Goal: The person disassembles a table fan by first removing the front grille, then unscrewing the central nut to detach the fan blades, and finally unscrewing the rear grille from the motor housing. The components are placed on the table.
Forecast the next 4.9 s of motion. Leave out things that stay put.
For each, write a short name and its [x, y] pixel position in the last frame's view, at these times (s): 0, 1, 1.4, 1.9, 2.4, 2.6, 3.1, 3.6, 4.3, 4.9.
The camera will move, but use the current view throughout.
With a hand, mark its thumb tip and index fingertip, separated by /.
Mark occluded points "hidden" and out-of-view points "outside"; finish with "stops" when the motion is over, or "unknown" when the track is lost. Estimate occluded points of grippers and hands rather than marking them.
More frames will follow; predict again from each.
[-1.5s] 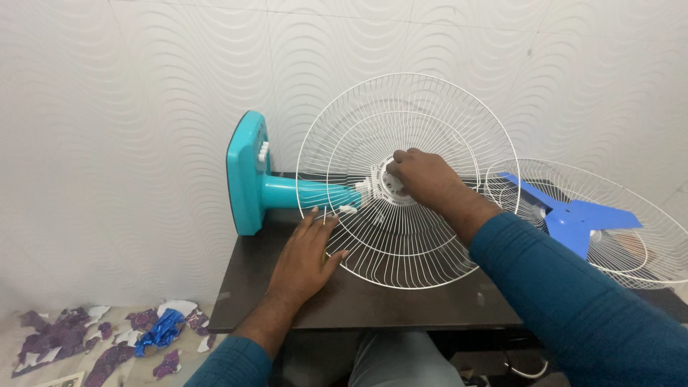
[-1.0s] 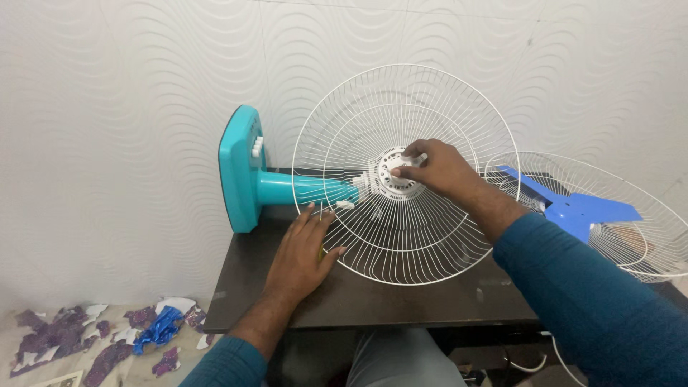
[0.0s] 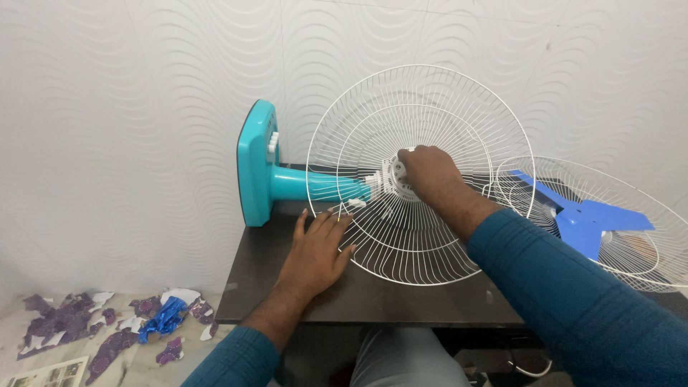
yellow-handled screwdriver: hidden hidden hidden [426, 208] [425, 205] [426, 206] [424, 210] [421, 209] [423, 204] [446, 170]
white plastic lock nut: [406, 172] [416, 173] [416, 173] [417, 173] [417, 174] [421, 173] [421, 176] [415, 179] [414, 176] [418, 174]
left hand: [353, 246]/[346, 214] [346, 238]/[349, 209] [419, 233]/[412, 192] [406, 186]/[414, 157] [401, 192]/[417, 159] [405, 191]/[422, 157] [409, 194]/[414, 161] [394, 213]/[403, 167] [394, 225]/[400, 170] [363, 245]/[349, 201]
right hand: [406, 181]/[407, 164] [404, 204]/[419, 188] [400, 224]/[393, 209] [422, 212]/[431, 205] [421, 212]/[432, 188] [424, 212]/[438, 183] [418, 216]/[435, 187] [418, 217]/[430, 186] [418, 210]/[426, 201] [434, 173]/[437, 157]

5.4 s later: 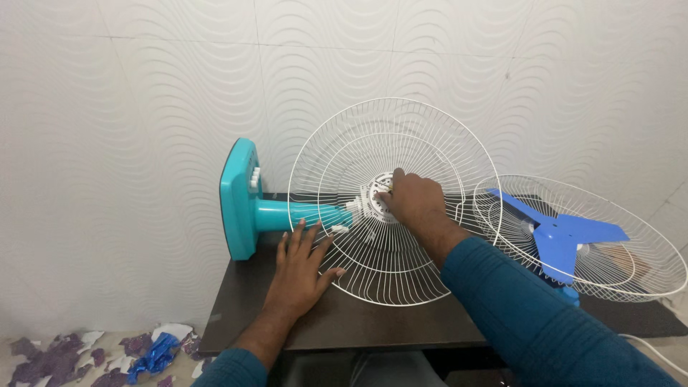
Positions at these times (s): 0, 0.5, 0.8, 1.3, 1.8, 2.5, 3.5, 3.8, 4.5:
left hand: [345, 270]/[329, 237] [344, 269]/[328, 236] [345, 268]/[328, 236] [345, 270]/[329, 235] [342, 266]/[318, 220] [343, 266]/[320, 225] [304, 243]/[284, 215] [304, 243]/[284, 213] [313, 246]/[283, 212]
right hand: [379, 198]/[403, 188] [375, 199]/[401, 188] [374, 199]/[398, 185] [388, 212]/[385, 184] [375, 197]/[400, 190] [388, 210]/[388, 186] [378, 204]/[392, 182] [388, 210]/[385, 181] [383, 208]/[392, 185]

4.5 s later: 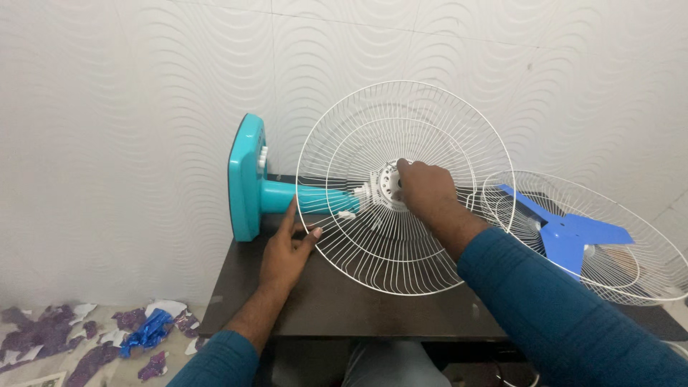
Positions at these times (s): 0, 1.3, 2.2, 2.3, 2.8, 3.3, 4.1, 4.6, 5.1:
yellow-handled screwdriver: [394, 167] [402, 174] [398, 179] [398, 180] [398, 180] hidden hidden [382, 185] [400, 188]
white plastic lock nut: [397, 183] [403, 183] [399, 187] [399, 188] [398, 190] [395, 188] [387, 189] stops
white wire rear grille: [406, 187] [408, 190] [401, 195] [400, 195] [398, 197] [394, 194] [392, 196] stops
teal table fan body: [283, 196] [283, 196] [277, 201] [275, 203] [273, 202] [272, 197] [268, 209] stops
left hand: [320, 230]/[291, 194] [336, 241]/[304, 198] [317, 253]/[313, 222] [315, 255]/[311, 224] [345, 255]/[345, 218] [391, 228]/[378, 185] [388, 233]/[368, 191] [391, 245]/[359, 191] [389, 248]/[359, 194]
right hand: [394, 197]/[404, 174] [392, 198]/[407, 174] [400, 203]/[399, 176] [399, 204]/[399, 176] [396, 206]/[399, 177] [393, 204]/[397, 177] [380, 204]/[388, 176] [382, 208]/[384, 179] [387, 207]/[388, 172]

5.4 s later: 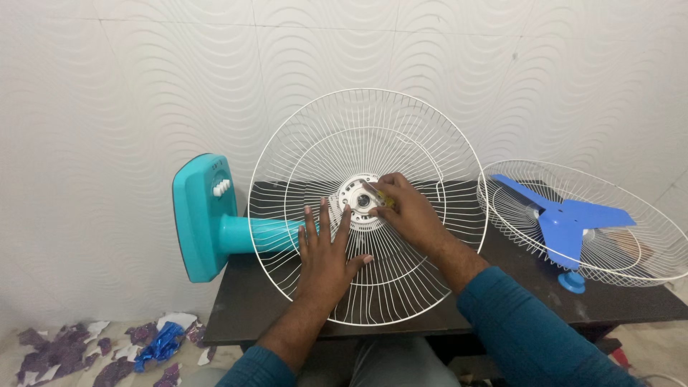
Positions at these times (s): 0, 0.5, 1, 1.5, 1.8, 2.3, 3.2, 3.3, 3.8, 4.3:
yellow-handled screwdriver: [383, 198] [378, 194] [382, 209] [370, 207] [368, 204] [359, 201] [350, 201] [349, 200] [348, 204] [354, 195]
left hand: [372, 260]/[347, 209] [371, 260]/[352, 212] [371, 258]/[358, 213] [367, 255]/[341, 206] [368, 253]/[343, 206] [367, 254]/[343, 207] [370, 254]/[337, 206] stops
right hand: [370, 212]/[371, 188] [378, 205]/[360, 188] [366, 217]/[373, 187] [363, 219]/[368, 186] [361, 216]/[365, 184] [370, 216]/[350, 195] [351, 205]/[366, 186] [348, 212]/[366, 189] [364, 211]/[350, 195] [344, 208]/[374, 188]

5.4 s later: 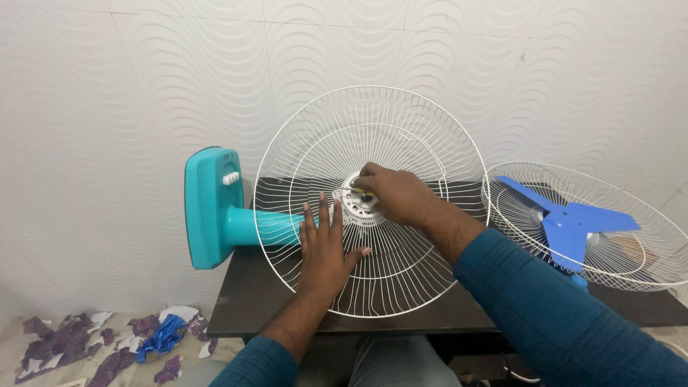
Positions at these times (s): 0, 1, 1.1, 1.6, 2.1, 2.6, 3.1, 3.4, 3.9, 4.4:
yellow-handled screwdriver: [360, 191] [357, 190] [362, 190] [360, 188] [358, 191] [384, 185] [365, 183] [368, 189] [377, 174] [380, 175]
right hand: [371, 207]/[353, 184] [366, 210]/[364, 188] [370, 209]/[359, 186] [352, 213]/[369, 180] [371, 199]/[354, 184] [379, 194]/[376, 176] [353, 208]/[367, 175] [370, 209]/[359, 180] [376, 196]/[361, 173] [373, 192]/[364, 179]

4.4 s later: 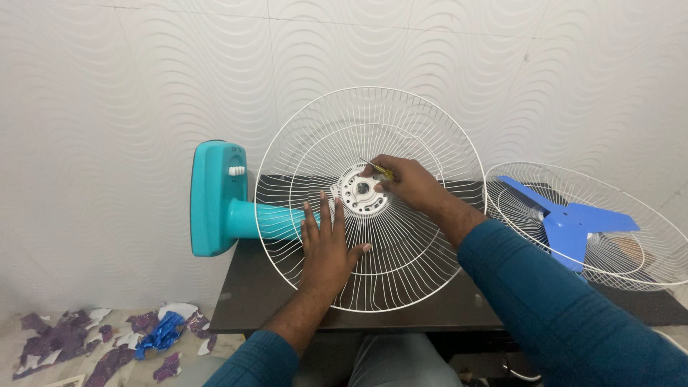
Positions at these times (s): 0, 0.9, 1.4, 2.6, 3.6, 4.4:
yellow-handled screwdriver: [382, 172] [365, 231] [336, 222] [291, 210] hidden [330, 233]
left hand: [370, 248]/[335, 199] [373, 250]/[342, 199] [343, 224]/[343, 208] [298, 211]/[307, 210] [356, 239]/[338, 200] [358, 235]/[319, 195]
right hand: [374, 189]/[366, 176] [351, 205]/[362, 210] [360, 192]/[380, 177] [358, 208]/[348, 182] [367, 203]/[349, 188] [352, 201]/[368, 177]

